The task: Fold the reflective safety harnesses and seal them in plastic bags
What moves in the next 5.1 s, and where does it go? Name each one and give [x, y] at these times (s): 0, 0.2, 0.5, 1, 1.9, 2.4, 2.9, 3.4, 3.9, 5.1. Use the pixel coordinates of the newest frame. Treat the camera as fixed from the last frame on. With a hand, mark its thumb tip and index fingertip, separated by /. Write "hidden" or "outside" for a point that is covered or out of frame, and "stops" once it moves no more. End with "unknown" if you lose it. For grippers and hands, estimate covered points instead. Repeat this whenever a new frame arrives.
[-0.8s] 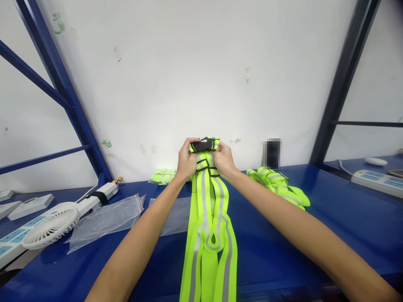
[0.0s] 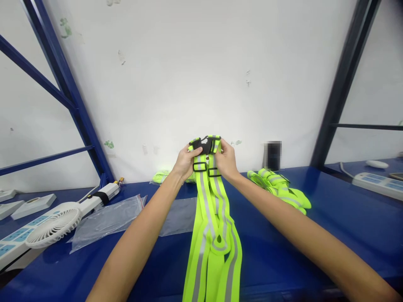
neon yellow reflective safety harness: [212, 210] [218, 212] [220, 212] [221, 213] [217, 212] [216, 212] [213, 210] [214, 210] [213, 211] [211, 227]
left hand: [206, 148]/[201, 141] [207, 149]/[207, 146] [206, 150]/[209, 148] [208, 148]/[206, 146] [205, 150]/[201, 143] [204, 147]/[199, 140] [203, 148]/[198, 142] [205, 145]/[200, 141] [208, 152]/[199, 142] [208, 181]/[205, 175]
right hand: [212, 144]/[208, 141] [213, 144]/[211, 145] [210, 145]/[210, 146] [212, 144]/[208, 142] [205, 148]/[205, 140] [204, 146]/[208, 137] [203, 148]/[203, 142] [207, 143]/[208, 137] [209, 143]/[209, 136] [209, 173]/[201, 170]

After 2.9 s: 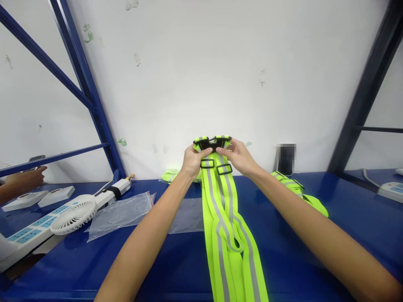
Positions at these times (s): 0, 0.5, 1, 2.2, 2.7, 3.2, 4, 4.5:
neon yellow reflective safety harness: [224, 211] [225, 212] [223, 213] [221, 229] [214, 240] [219, 243] [237, 241] [236, 242]
left hand: [215, 149]/[209, 143] [217, 146]/[211, 142] [220, 154]/[210, 142] [218, 182]/[214, 176] [219, 197]/[219, 184] [224, 198]/[224, 189] [231, 200]/[227, 192] [239, 205]/[234, 195]
right hand: [215, 149]/[214, 143] [219, 144]/[220, 138] [221, 144]/[221, 137] [219, 174]/[211, 171] [218, 195]/[221, 189] [224, 198]/[219, 181] [231, 192]/[223, 179] [233, 192]/[228, 179]

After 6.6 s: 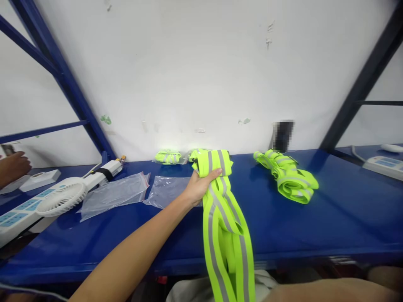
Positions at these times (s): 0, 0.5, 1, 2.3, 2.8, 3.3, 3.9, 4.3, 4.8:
neon yellow reflective safety harness: [222, 214] [221, 217] hidden [219, 208] [227, 195] [232, 187] [233, 180] [229, 189] [224, 199]

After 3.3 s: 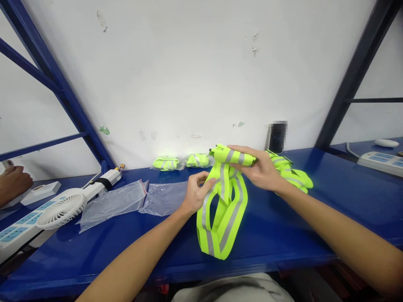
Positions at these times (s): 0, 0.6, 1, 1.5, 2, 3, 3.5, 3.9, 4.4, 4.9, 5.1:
neon yellow reflective safety harness: [227, 191] [228, 185] [223, 193] [219, 204] [219, 208] [214, 180] [214, 181] [216, 185] [218, 189] stops
left hand: [219, 179]/[217, 181] [225, 187]/[224, 176] [231, 184]/[230, 183] [227, 188]/[226, 173] [221, 187]/[220, 173] unknown
right hand: [232, 164]/[226, 147] [233, 161]/[230, 141] [228, 168]/[223, 146] [225, 180]/[212, 167] [224, 186]/[208, 177] [225, 167]/[224, 162] [223, 171]/[218, 163] [219, 168]/[220, 171] [218, 171]/[223, 166] [220, 172]/[228, 163] [222, 169]/[226, 164]

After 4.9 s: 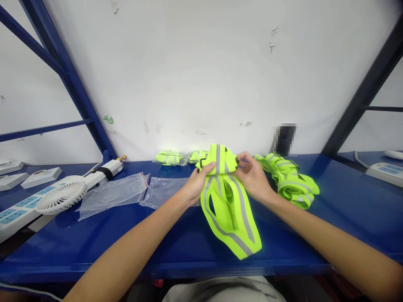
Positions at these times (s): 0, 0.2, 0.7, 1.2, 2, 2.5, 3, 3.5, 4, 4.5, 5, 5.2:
neon yellow reflective safety harness: [225, 190] [224, 188] [224, 187] [229, 199] [228, 201] [235, 179] [233, 181] [233, 184] [231, 187] [227, 192] stops
left hand: [215, 162]/[217, 162] [213, 162]/[213, 161] [215, 164]/[213, 161] [230, 182]/[230, 173] [226, 180]/[225, 175] [223, 172]/[218, 171] [224, 172]/[221, 178] [230, 178]/[229, 184] [230, 176]/[228, 179] [227, 175]/[230, 180] [229, 184]/[228, 177] [230, 185]/[227, 179]
right hand: [227, 170]/[235, 162] [230, 167]/[234, 163] [233, 163]/[229, 154] [233, 163]/[225, 158] [225, 172]/[218, 169] [240, 153]/[236, 151] [236, 157]/[236, 155] [238, 158]/[235, 154] [238, 159]/[235, 154] [226, 170]/[226, 156] [223, 178]/[218, 162] [224, 179]/[216, 163]

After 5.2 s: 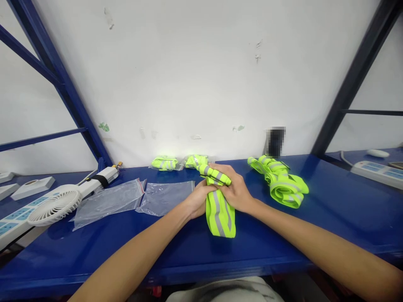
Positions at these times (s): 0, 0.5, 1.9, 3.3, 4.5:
neon yellow reflective safety harness: [219, 196] [219, 199] [213, 194] [233, 167] [229, 169]
left hand: [224, 189]/[222, 183] [228, 196]/[227, 185] [221, 190]/[211, 165] [224, 181]/[218, 183] [224, 185]/[220, 179]
right hand: [218, 183]/[209, 168] [216, 184]/[212, 167] [218, 192]/[214, 166] [230, 173]/[232, 162] [229, 174]/[232, 164]

